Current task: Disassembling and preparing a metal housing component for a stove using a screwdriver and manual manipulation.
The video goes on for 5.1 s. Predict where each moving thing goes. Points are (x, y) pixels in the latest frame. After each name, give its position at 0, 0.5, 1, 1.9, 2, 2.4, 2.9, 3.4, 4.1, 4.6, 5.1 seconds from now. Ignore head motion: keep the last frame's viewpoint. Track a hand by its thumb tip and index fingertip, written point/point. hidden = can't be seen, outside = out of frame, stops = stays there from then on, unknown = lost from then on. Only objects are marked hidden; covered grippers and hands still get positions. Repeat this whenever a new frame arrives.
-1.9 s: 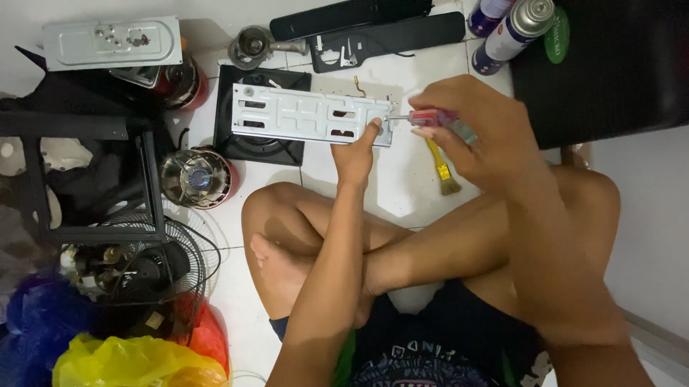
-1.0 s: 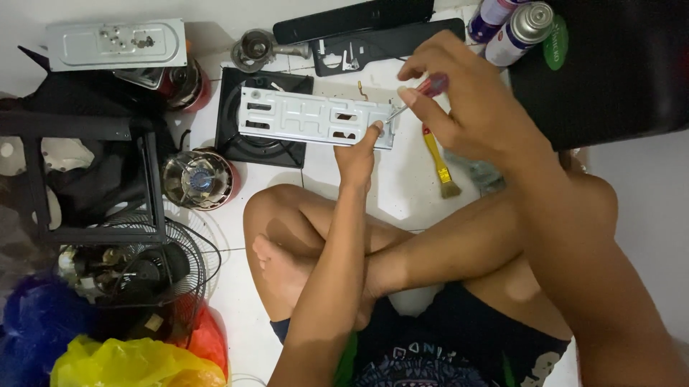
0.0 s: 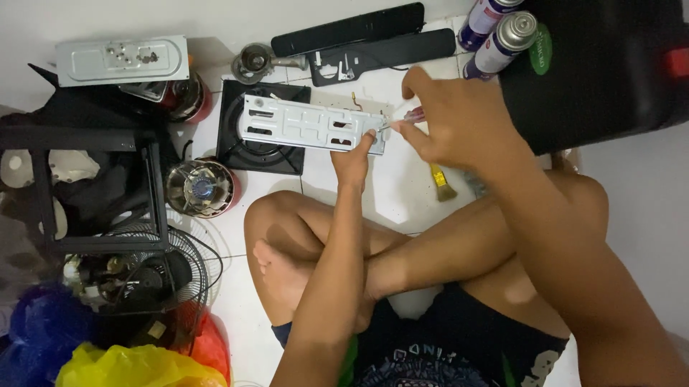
white slotted metal plate: (313, 125) (314, 124) (313, 123) (314, 120) (313, 121) (312, 121) (314, 114) (315, 111) (298, 122) (291, 125) (293, 128)
red-handled screwdriver: (409, 117) (408, 116) (409, 122) (417, 121) (419, 122) (413, 121) (415, 125) (420, 130) (450, 168) (325, 184) (326, 186)
left hand: (370, 135)/(360, 124) (371, 134)/(362, 126) (376, 132)/(348, 122) (378, 132)/(351, 117) (376, 134)/(351, 119) (376, 132)/(351, 117) (378, 135)/(352, 121) (380, 134)/(355, 118) (364, 127)/(334, 116) (354, 124)/(327, 117) (356, 126)/(330, 115)
right hand: (399, 125)/(414, 90) (402, 111)/(421, 96) (409, 114)/(430, 109) (420, 120)/(448, 114) (418, 113)/(451, 110) (423, 126)/(433, 107) (423, 130)/(438, 117) (418, 131)/(446, 126) (447, 153)/(447, 168) (335, 193)/(339, 201) (343, 196)/(348, 198)

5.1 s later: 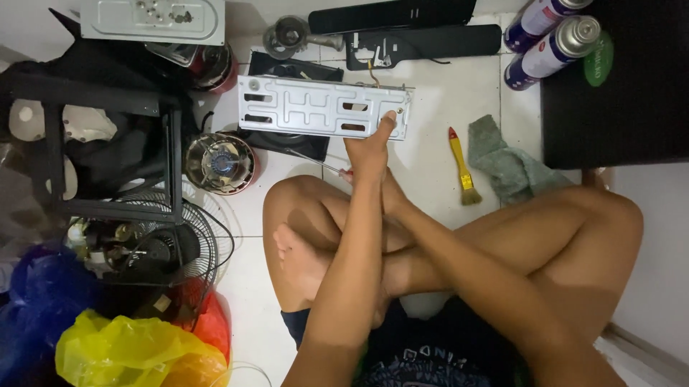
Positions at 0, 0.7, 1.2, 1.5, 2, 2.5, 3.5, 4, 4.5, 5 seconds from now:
white slotted metal plate: (323, 109) (296, 110) (295, 108) (309, 106) (306, 112) (305, 114) (308, 112) (306, 116) (298, 120) (260, 117)
red-handled screwdriver: (347, 173) (431, 190) (449, 190) (435, 192) (476, 174) (462, 154) (462, 152) (471, 158) (457, 172) (423, 180)
small metal screw: hidden hidden (373, 193) (373, 193) (398, 161) (398, 133) (398, 133) (395, 129) hidden hidden
left hand: (392, 114)/(364, 99) (369, 111)/(344, 97) (366, 108)/(334, 97) (378, 110)/(344, 102) (374, 109)/(345, 103) (372, 107)/(343, 103) (373, 110)/(345, 108) (370, 111)/(344, 110) (356, 110)/(338, 110) (325, 102)/(306, 97)
right hand: (364, 186)/(369, 188) (426, 192)/(429, 185) (453, 188)/(449, 183) (432, 191)/(432, 185) (482, 178)/(473, 168) (463, 159)/(461, 154) (463, 157)/(459, 147) (470, 162)/(465, 156) (462, 174)/(458, 166) (431, 187)/(428, 171)

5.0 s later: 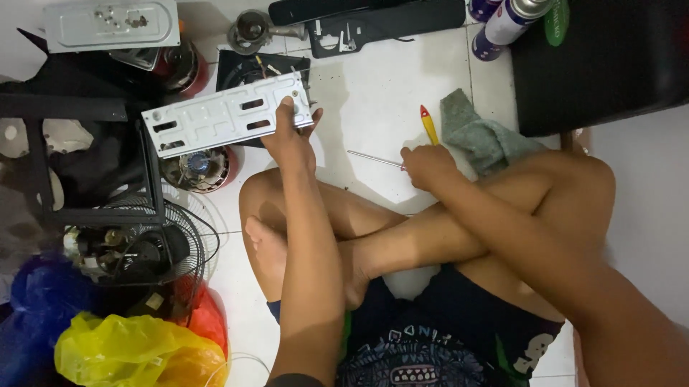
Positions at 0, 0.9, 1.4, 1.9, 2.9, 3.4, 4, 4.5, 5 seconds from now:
white slotted metal plate: (227, 115) (282, 90) (303, 87) (307, 80) (316, 82) (318, 80) (318, 85) stops
left hand: (287, 94)/(273, 93) (350, 104)/(328, 96) (369, 109)/(350, 107) (364, 95)/(354, 101) (370, 110)/(360, 104) (375, 110)/(365, 101) (370, 110)/(362, 105) (374, 114)/(363, 109) (370, 117)/(364, 114)
right hand: (414, 173)/(411, 157) (353, 180)/(355, 176) (391, 107)/(389, 107) (380, 116)/(376, 112) (378, 113)/(376, 108) (379, 112)/(377, 108) (386, 113)/(384, 111) (383, 115)/(382, 112) (382, 115)/(376, 113)

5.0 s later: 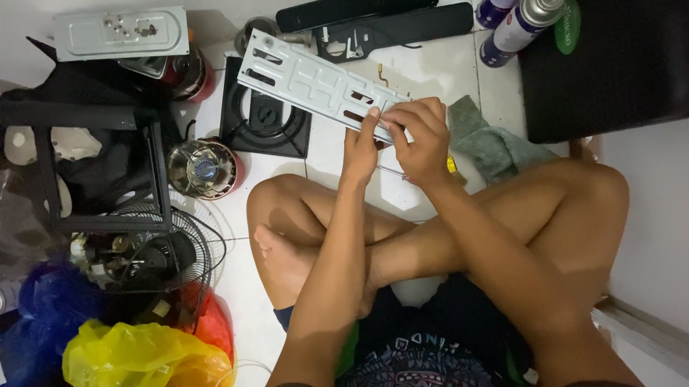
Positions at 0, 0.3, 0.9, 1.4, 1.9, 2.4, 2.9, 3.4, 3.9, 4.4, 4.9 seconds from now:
left hand: (372, 120)/(365, 116) (372, 116)/(365, 113) (387, 110)/(377, 105) (383, 108)/(373, 104) (383, 107)/(371, 102) (380, 108)/(371, 106) (388, 110)/(378, 108) (384, 110)/(376, 107) (383, 108)/(376, 107) (385, 107)/(376, 107) (379, 110)/(376, 111)
right hand: (384, 119)/(379, 118) (387, 118)/(380, 119) (391, 114)/(391, 112) (387, 117)/(387, 116) (393, 115)/(390, 113) (398, 114)/(393, 111) (392, 117)/(391, 114) (389, 118)/(387, 116) (389, 118)/(387, 116) (393, 112)/(392, 110) (388, 118)/(385, 119)

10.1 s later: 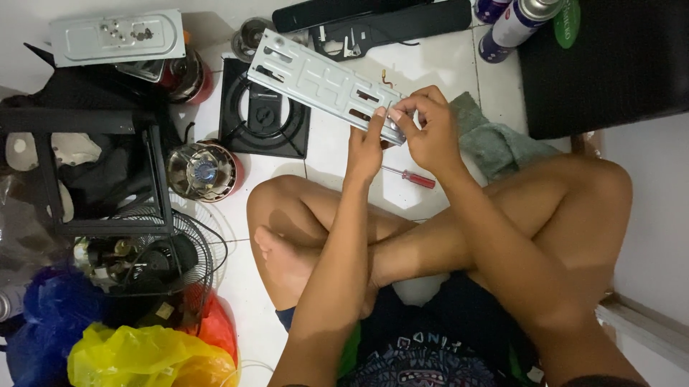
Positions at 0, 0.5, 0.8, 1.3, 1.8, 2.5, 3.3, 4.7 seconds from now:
right hand: (393, 111)/(394, 111) (392, 115)/(395, 117) (392, 112)/(393, 114) (387, 115)/(383, 115) (382, 118)/(380, 115) (390, 115)/(385, 112) (390, 118)/(383, 115) (389, 119)/(392, 122)

